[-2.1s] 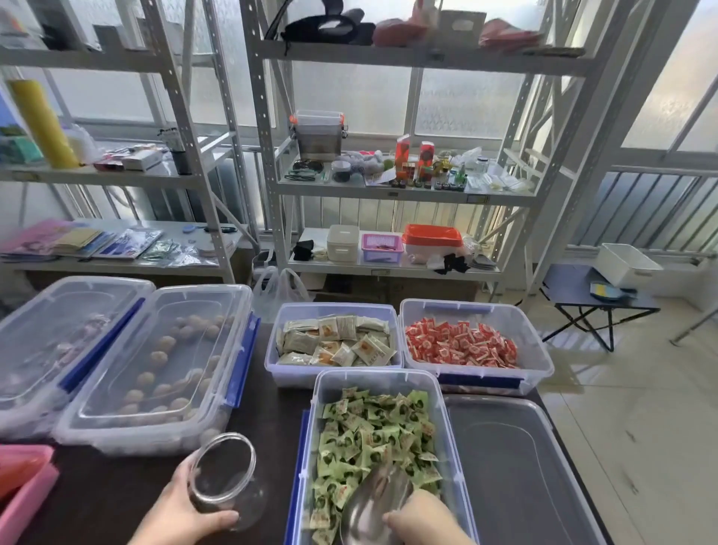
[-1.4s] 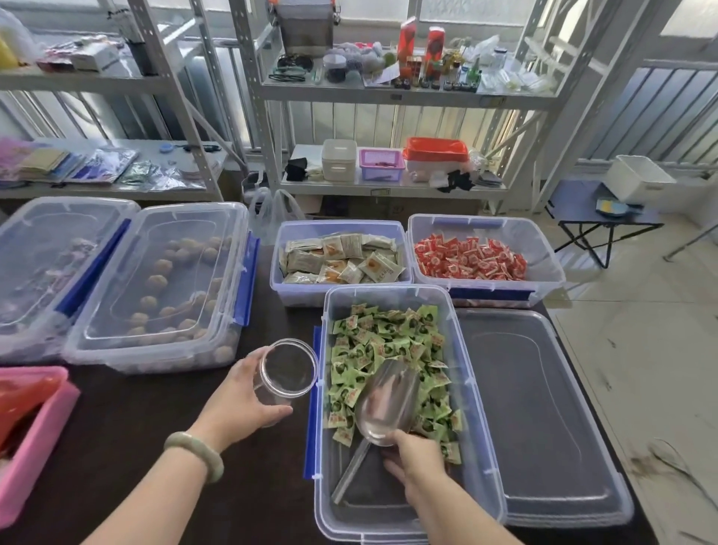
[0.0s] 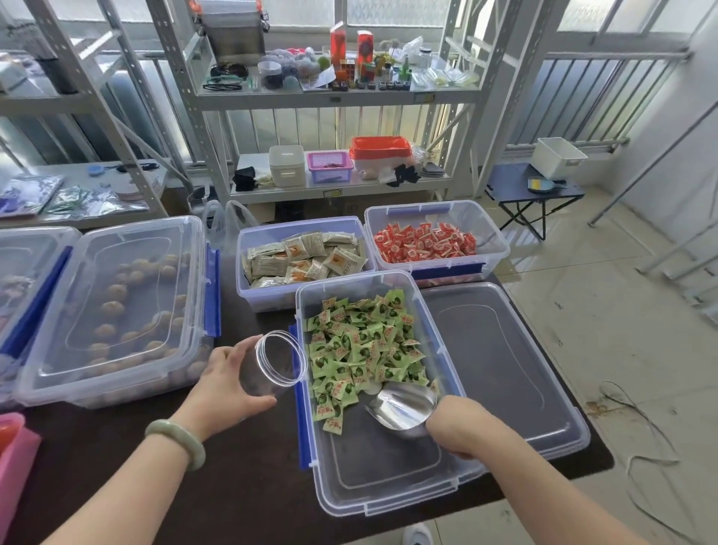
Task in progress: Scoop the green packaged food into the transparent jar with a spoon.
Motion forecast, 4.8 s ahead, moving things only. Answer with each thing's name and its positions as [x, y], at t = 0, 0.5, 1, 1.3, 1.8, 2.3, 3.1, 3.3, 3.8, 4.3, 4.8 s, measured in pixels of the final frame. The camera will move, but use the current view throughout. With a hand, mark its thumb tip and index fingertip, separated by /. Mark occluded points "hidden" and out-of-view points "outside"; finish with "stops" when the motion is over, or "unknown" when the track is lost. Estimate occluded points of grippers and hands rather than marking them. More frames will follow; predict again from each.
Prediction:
transparent plastic jar: [273, 364] [279, 363] [280, 362] [279, 353] [285, 341] [286, 344] [288, 346] [284, 348] stops
metal scoop: [402, 407] [374, 378] [358, 361] [364, 360] [378, 336] [351, 326] [337, 304] [375, 324] [387, 417] [365, 408] [346, 370]
green wrapped food packets: [362, 346] [362, 346] [362, 346] [351, 328] [350, 316] [324, 327] [368, 335] stops
left hand: [274, 399]/[262, 333] [279, 397]/[270, 329] [284, 396]/[270, 329] [286, 389]/[270, 322] [295, 375]/[271, 312] [298, 378]/[277, 313] [300, 380]/[279, 319] [295, 381]/[271, 319] [292, 387]/[273, 323] [292, 387]/[281, 324] [295, 385]/[280, 320]
right hand: [459, 433]/[450, 441] [406, 401]/[400, 411] [366, 384]/[373, 394] [374, 388]/[378, 400] [409, 355]/[426, 374] [389, 321]/[405, 328] [383, 288]/[396, 295] [416, 318]/[426, 321] [432, 415]/[439, 421] [396, 427]/[401, 431] [358, 396]/[361, 401]

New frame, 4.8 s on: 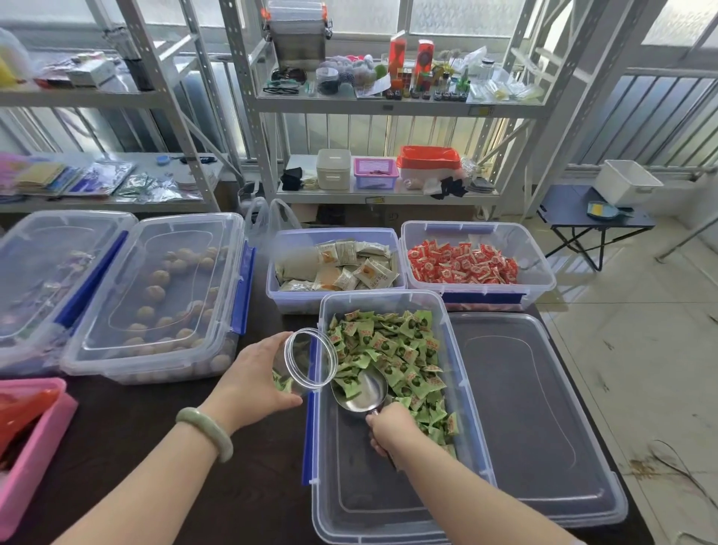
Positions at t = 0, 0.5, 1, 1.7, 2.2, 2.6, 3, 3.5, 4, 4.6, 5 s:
transparent plastic jar: [302, 363] [295, 350] [297, 349] [296, 356] [301, 355] [303, 355] [302, 353] [305, 351] [305, 351] [301, 348] [305, 344]
metal scoop: [360, 388] [384, 381] [389, 332] [334, 335] [417, 352] [419, 409] [404, 392] [383, 371] [370, 368] [387, 372] [394, 340]
green wrapped food packets: [381, 351] [368, 363] [356, 325] [388, 342] [388, 342] [388, 342] [388, 342] [388, 342] [388, 342] [378, 356] [374, 328]
left hand: [305, 398]/[299, 329] [301, 387]/[288, 322] [306, 385]/[297, 317] [307, 396]/[301, 329] [306, 392]/[301, 324] [306, 392]/[307, 320] [305, 391]/[307, 320] [309, 389]/[313, 318] [308, 390]/[312, 320] [307, 387]/[303, 315] [310, 382]/[304, 311]
right hand: [368, 417]/[371, 424] [404, 418]/[406, 431] [428, 348]/[433, 364] [387, 317]/[388, 322] [453, 359]/[471, 360] [437, 424]/[460, 429] [432, 410]/[430, 409] [407, 400]/[409, 407] [374, 398]/[376, 406] [402, 406]/[410, 425] [425, 375]/[436, 398]

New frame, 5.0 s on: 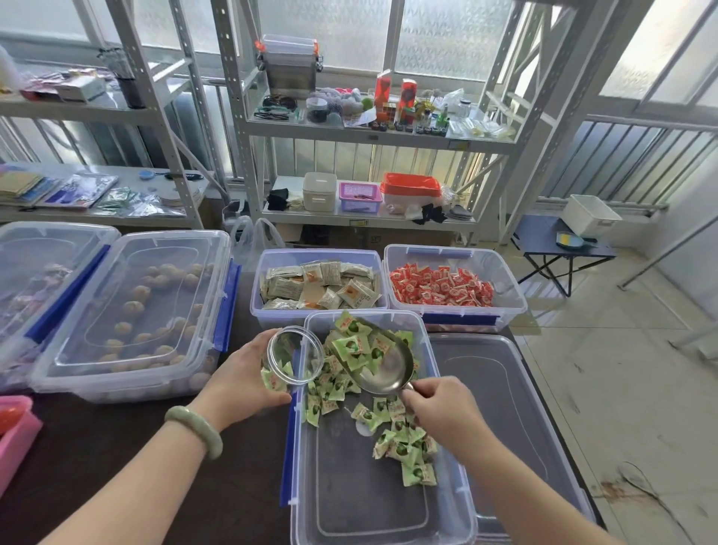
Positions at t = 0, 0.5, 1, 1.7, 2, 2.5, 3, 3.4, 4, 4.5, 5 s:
transparent plastic jar: [289, 361] [283, 364] [280, 365] [279, 375] [280, 377] [284, 373] [282, 373] [278, 364] [288, 364] [283, 371] [281, 375]
metal scoop: [376, 357] [337, 348] [321, 339] [369, 429] [354, 437] [342, 404] [341, 380] [357, 386] [376, 358] [332, 350] [325, 346]
green wrapped food packets: [357, 346] [317, 349] [369, 367] [369, 367] [369, 367] [369, 367] [369, 367] [349, 370] [358, 355] [319, 358] [373, 366]
left hand: [293, 398]/[289, 328] [293, 404]/[288, 330] [289, 406]/[283, 335] [282, 415]/[279, 345] [280, 416]/[280, 345] [283, 411]/[285, 341] [281, 409]/[285, 341] [281, 403]/[278, 335] [289, 401]/[289, 333] [289, 412]/[285, 341] [286, 417]/[279, 347]
right hand: [405, 392]/[415, 414] [378, 345]/[392, 354] [369, 323]/[376, 328] [409, 447]/[413, 454] [395, 460]/[394, 464] [355, 435]/[358, 444] [348, 412]/[350, 425] [366, 424]/[367, 437] [409, 386]/[405, 401] [379, 337]/[390, 349] [369, 335]/[385, 338]

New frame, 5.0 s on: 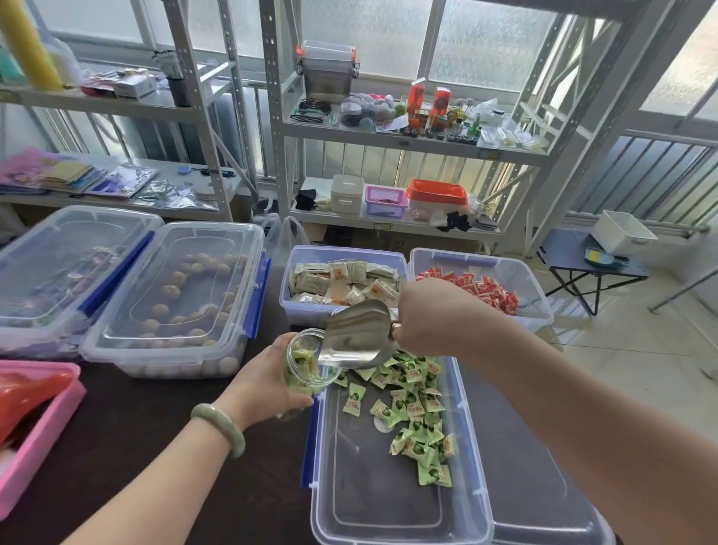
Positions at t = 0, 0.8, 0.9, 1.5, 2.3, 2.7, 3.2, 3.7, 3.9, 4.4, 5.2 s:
metal scoop: [358, 336] [388, 430] [385, 430] [365, 385] [366, 372] [386, 364] [377, 343] [349, 329] [359, 326] [409, 402] [369, 373]
green wrapped food packets: [409, 405] [409, 405] [409, 405] [409, 405] [365, 345] [381, 359] [364, 350] [400, 358] stops
right hand: [399, 330]/[416, 332] [426, 447]/[431, 454] [423, 452]/[424, 460] [379, 417]/[381, 422] [370, 410]/[365, 413] [403, 406]/[397, 416] [419, 352]/[415, 360] [397, 323]/[405, 328] [404, 322]/[411, 330] [445, 413]/[451, 423] [393, 399]/[391, 401]

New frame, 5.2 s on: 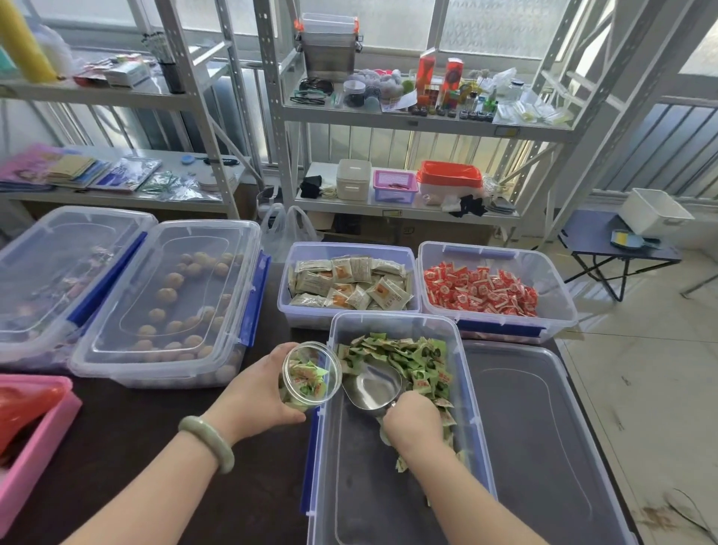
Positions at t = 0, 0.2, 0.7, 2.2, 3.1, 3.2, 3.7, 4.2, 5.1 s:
transparent plastic jar: [307, 379] [308, 377] [308, 376] [295, 376] [282, 372] [286, 377] [300, 380] [307, 377] [307, 371]
metal scoop: [372, 384] [369, 381] [368, 371] [333, 353] [369, 327] [394, 349] [439, 423] [421, 394] [411, 386]
green wrapped food packets: [409, 365] [409, 365] [409, 365] [303, 366] [414, 440] [414, 440] [414, 440] [414, 440] [396, 376]
left hand: [308, 419]/[308, 344] [308, 418]/[311, 345] [308, 415]/[310, 342] [300, 417]/[297, 347] [294, 411]/[279, 349] [295, 417]/[284, 352] [301, 422]/[303, 354] [305, 421]/[313, 350] [303, 416]/[314, 349]
right hand: [398, 414]/[396, 415] [386, 413]/[388, 417] [370, 405]/[373, 422] [382, 339]/[396, 348] [416, 335]/[426, 347] [438, 354]/[451, 370] [460, 439]/[472, 425] [453, 431]/[446, 425] [428, 426]/[439, 452]

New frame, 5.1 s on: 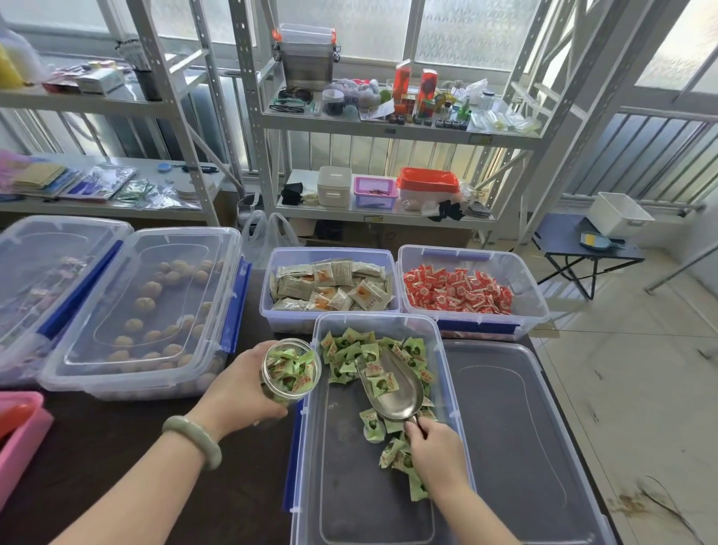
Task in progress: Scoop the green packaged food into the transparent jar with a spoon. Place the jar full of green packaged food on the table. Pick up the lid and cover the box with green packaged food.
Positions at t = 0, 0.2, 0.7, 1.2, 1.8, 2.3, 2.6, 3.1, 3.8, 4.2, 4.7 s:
transparent plastic jar: [289, 373] [290, 372] [284, 374] [274, 376] [268, 376] [269, 375] [266, 380] [262, 379] [248, 380] stops
metal scoop: [393, 384] [387, 378] [336, 354] [311, 329] [296, 337] [365, 318] [395, 377] [386, 375] [380, 377] stops
green wrapped food packets: [377, 373] [371, 371] [298, 369] [378, 445] stops
left hand: [287, 418]/[296, 351] [287, 417]/[294, 350] [286, 421]/[288, 348] [279, 419]/[273, 353] [278, 412]/[263, 345] [280, 415]/[265, 356] [281, 418]/[262, 367] [281, 411]/[251, 361] [261, 403]/[222, 364] [312, 368]/[313, 343] [503, 416]/[498, 390]
right hand: [411, 423]/[421, 447] [410, 417]/[416, 442] [379, 351]/[388, 364] [359, 308]/[356, 314] [343, 333]/[340, 336] [390, 349]/[393, 372] [397, 421]/[390, 432] [380, 421]/[379, 425] [395, 434]/[389, 406] [455, 415]/[432, 390] [570, 441]/[552, 414]

